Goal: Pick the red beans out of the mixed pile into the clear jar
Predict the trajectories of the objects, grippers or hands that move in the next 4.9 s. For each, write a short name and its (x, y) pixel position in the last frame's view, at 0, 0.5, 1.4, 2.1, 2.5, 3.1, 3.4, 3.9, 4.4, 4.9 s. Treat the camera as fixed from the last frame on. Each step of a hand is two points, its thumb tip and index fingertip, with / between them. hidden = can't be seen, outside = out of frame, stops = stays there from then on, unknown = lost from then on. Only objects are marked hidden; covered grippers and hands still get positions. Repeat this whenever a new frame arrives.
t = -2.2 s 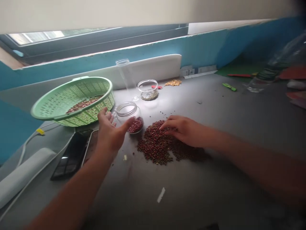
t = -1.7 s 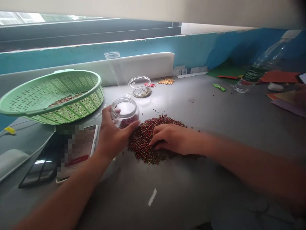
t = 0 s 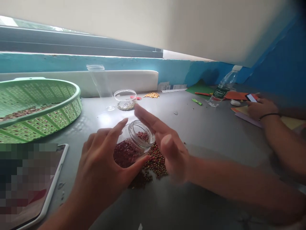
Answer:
clear plastic jar: (133, 144) (118, 143) (114, 140) (115, 140) (117, 141) (117, 141) (117, 142) (120, 143) stops
left hand: (143, 155)/(127, 121) (129, 152)/(110, 121) (128, 150)/(107, 121) (128, 149)/(108, 122) (128, 152)/(109, 122) (129, 153)/(110, 122) (130, 152)/(111, 122) (131, 154)/(114, 123) (130, 156)/(116, 123) (131, 157)/(117, 124)
right hand: (160, 131)/(136, 107) (168, 160)/(158, 148) (146, 139)/(138, 141) (145, 147)/(137, 141) (143, 140)/(139, 138) (145, 145)/(137, 141) (142, 145)/(138, 142) (142, 139)/(137, 136) (140, 140)/(135, 134) (145, 130)/(142, 129)

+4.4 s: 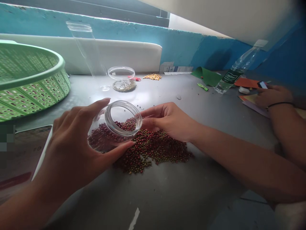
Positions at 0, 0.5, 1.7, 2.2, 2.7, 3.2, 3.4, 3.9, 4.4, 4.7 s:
clear plastic jar: (115, 127) (116, 127) (113, 126) (113, 125) (113, 126) (115, 126) (114, 126) (115, 126) (119, 131) (125, 130)
left hand: (126, 140)/(107, 101) (127, 141)/(109, 102) (127, 139)/(102, 100) (128, 139)/(103, 100) (129, 140)/(105, 100) (126, 141)/(105, 101) (126, 140)/(105, 101) (128, 140)/(107, 101) (127, 142)/(115, 104) (134, 142)/(120, 103)
right hand: (137, 123)/(131, 117) (144, 112)/(140, 110) (144, 129)/(139, 130) (143, 133)/(136, 131) (142, 131)/(137, 130) (144, 122)/(138, 121) (142, 125)/(137, 122) (140, 125)/(137, 121) (153, 93)/(144, 103) (171, 81)/(148, 86)

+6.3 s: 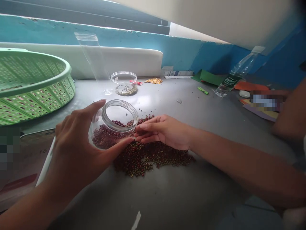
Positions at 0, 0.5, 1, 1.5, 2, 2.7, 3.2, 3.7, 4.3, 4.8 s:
clear plastic jar: (114, 125) (114, 125) (115, 126) (115, 127) (115, 126) (114, 126) (114, 126) (116, 126) (119, 130) (136, 133)
left hand: (128, 137)/(103, 103) (128, 137)/(104, 103) (127, 138)/(106, 104) (126, 138)/(107, 103) (128, 138)/(106, 104) (128, 138)/(106, 103) (128, 138)/(105, 103) (128, 139)/(106, 104) (129, 142)/(114, 105) (143, 142)/(131, 108)
right hand: (140, 127)/(135, 132) (140, 138)/(133, 134) (138, 133)/(135, 136) (143, 127)/(142, 128) (148, 145)/(139, 145) (146, 137)/(139, 137) (144, 132)/(137, 133) (141, 137)/(136, 133) (151, 109)/(143, 114) (173, 97)/(138, 87)

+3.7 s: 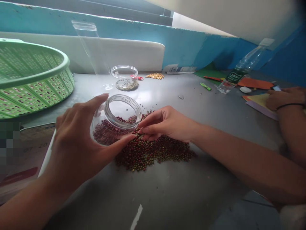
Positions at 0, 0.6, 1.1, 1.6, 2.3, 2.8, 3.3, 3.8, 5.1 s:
clear plastic jar: (116, 121) (120, 125) (137, 128) (127, 124) (112, 118) (112, 119) (113, 119) (113, 119) (117, 123)
left hand: (129, 134)/(106, 97) (130, 137)/(114, 98) (145, 137)/(132, 102) unknown
right hand: (142, 132)/(137, 128) (152, 103)/(145, 108) (178, 86)/(140, 77) (140, 156)/(134, 138) (140, 136)/(134, 134) (139, 128)/(135, 128) (144, 133)/(135, 128) (145, 134)/(134, 130) (153, 116)/(142, 109)

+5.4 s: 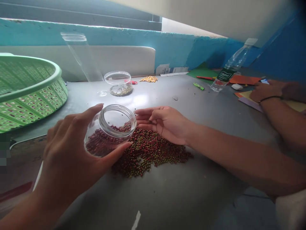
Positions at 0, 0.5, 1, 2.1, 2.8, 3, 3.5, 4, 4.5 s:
clear plastic jar: (110, 131) (109, 129) (108, 129) (108, 129) (108, 128) (108, 129) (111, 131) (127, 137) (104, 129)
left hand: (124, 141)/(101, 106) (123, 140)/(98, 106) (123, 140)/(98, 105) (122, 139)/(97, 105) (122, 139)/(96, 106) (122, 140)/(97, 106) (124, 143)/(101, 107) (138, 146)/(121, 112) (124, 141)/(93, 106)
right hand: (148, 121)/(137, 114) (146, 133)/(133, 125) (136, 131)/(131, 133) (144, 128)/(132, 123) (146, 135)/(132, 123) (146, 137)/(132, 123) (146, 130)/(135, 117) (145, 114)/(127, 87) (151, 118)/(135, 111)

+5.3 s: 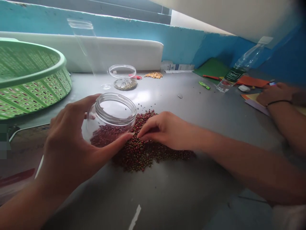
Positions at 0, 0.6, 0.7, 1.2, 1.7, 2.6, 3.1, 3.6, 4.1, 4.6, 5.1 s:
clear plastic jar: (110, 121) (110, 121) (110, 120) (123, 129) (109, 119) (109, 120) (112, 120) (112, 118) (110, 117) stops
left hand: (125, 133)/(98, 97) (125, 133)/(100, 98) (126, 133)/(100, 98) (134, 143)/(117, 103) (127, 133)/(95, 95) (126, 133)/(97, 95) (127, 135)/(100, 98) (128, 134)/(99, 95) (126, 132)/(96, 93) stops
right hand: (144, 138)/(137, 142) (143, 126)/(137, 127) (142, 128)/(136, 127) (138, 120)/(134, 113) (158, 149)/(152, 134) (142, 126)/(138, 130) (145, 131)/(136, 131) (139, 129)/(135, 121) (136, 146)/(130, 151) (141, 123)/(136, 129) (145, 134)/(132, 128)

